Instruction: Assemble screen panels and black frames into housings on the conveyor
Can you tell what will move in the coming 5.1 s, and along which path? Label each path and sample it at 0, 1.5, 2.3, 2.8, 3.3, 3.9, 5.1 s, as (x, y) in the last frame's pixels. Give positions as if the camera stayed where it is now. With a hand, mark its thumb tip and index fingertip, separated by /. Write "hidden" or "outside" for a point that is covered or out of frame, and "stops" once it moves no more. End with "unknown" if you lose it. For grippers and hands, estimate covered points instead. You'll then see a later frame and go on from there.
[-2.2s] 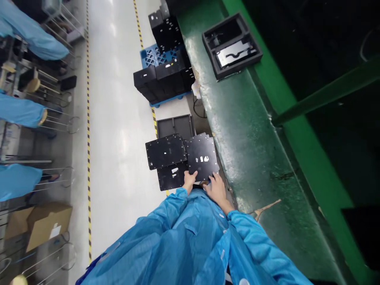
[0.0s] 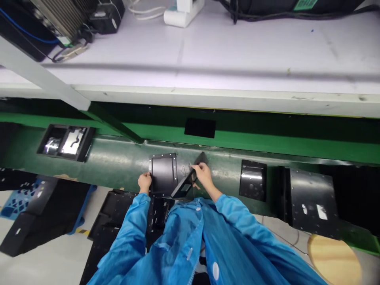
black housing frame: (189, 178) (210, 173) stops
glossy black screen panel: (253, 180) (204, 186) (206, 181) (207, 175) (207, 177) (209, 178) (205, 175)
left hand: (148, 174)/(150, 175) (207, 203)/(203, 202) (195, 187)/(190, 188) (195, 191)/(191, 191) (196, 194)/(191, 194) (200, 160)/(198, 157) (156, 187)/(154, 186)
right hand: (195, 164)/(197, 168) (212, 175)/(211, 180) (210, 167)/(213, 167) (215, 195)/(220, 191) (216, 196)/(220, 200) (216, 162)/(219, 159) (163, 186)/(170, 177)

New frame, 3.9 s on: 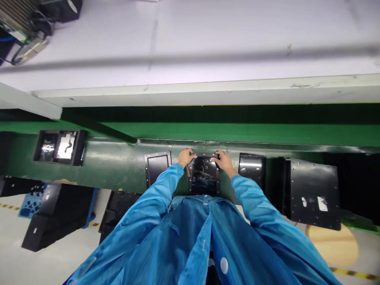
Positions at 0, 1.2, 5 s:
black housing cover plate: (158, 168) (158, 169) (318, 198)
left hand: (196, 157)/(193, 153) (151, 188)/(150, 186) (186, 200)/(187, 205)
right hand: (212, 157)/(215, 153) (158, 186)/(165, 176) (187, 181)/(190, 174)

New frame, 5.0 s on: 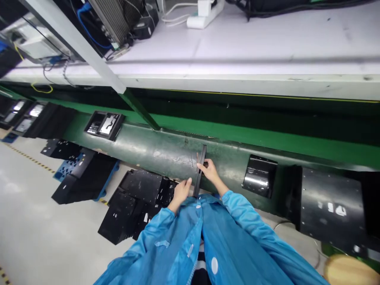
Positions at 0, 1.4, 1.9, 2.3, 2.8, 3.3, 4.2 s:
glossy black screen panel: (259, 176) (260, 175) (258, 163) (221, 155) (215, 168) (211, 165) (212, 164)
black housing cover plate: (199, 170) (180, 159) stops
black housing frame: (201, 170) (212, 169) stops
left hand: (194, 179)/(194, 185) (182, 160)/(182, 159) (223, 156)/(226, 144) (211, 164)/(208, 165) (209, 178)/(207, 179) (205, 183)/(202, 181) (204, 187)/(198, 185)
right hand: (197, 163)/(201, 161) (251, 174)/(263, 174) (256, 165)/(262, 169) (232, 162)/(233, 165) (218, 165)/(219, 167) (214, 161)/(216, 161) (222, 188)/(227, 187)

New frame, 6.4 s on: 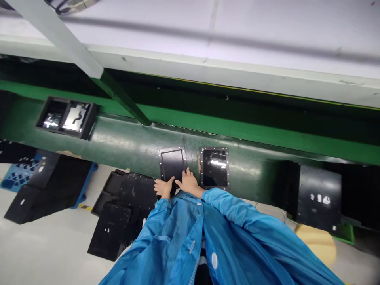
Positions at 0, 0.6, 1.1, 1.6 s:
black housing cover plate: (173, 165) (197, 161) (211, 167) (228, 176)
black housing frame: (214, 168) (214, 168) (223, 173) (231, 178)
left hand: (173, 176)/(160, 179) (192, 167)/(189, 167) (204, 170)/(204, 170) (224, 179)/(222, 176)
right hand: (176, 180)/(184, 170) (200, 166)/(202, 168) (229, 170)/(231, 170) (250, 174)/(249, 180)

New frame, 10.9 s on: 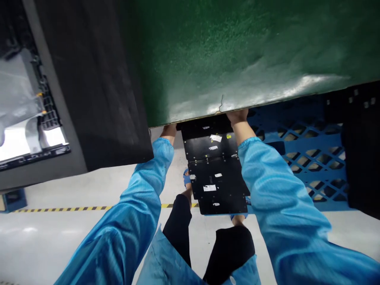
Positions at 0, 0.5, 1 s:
black housing cover plate: hidden (201, 184) (232, 250)

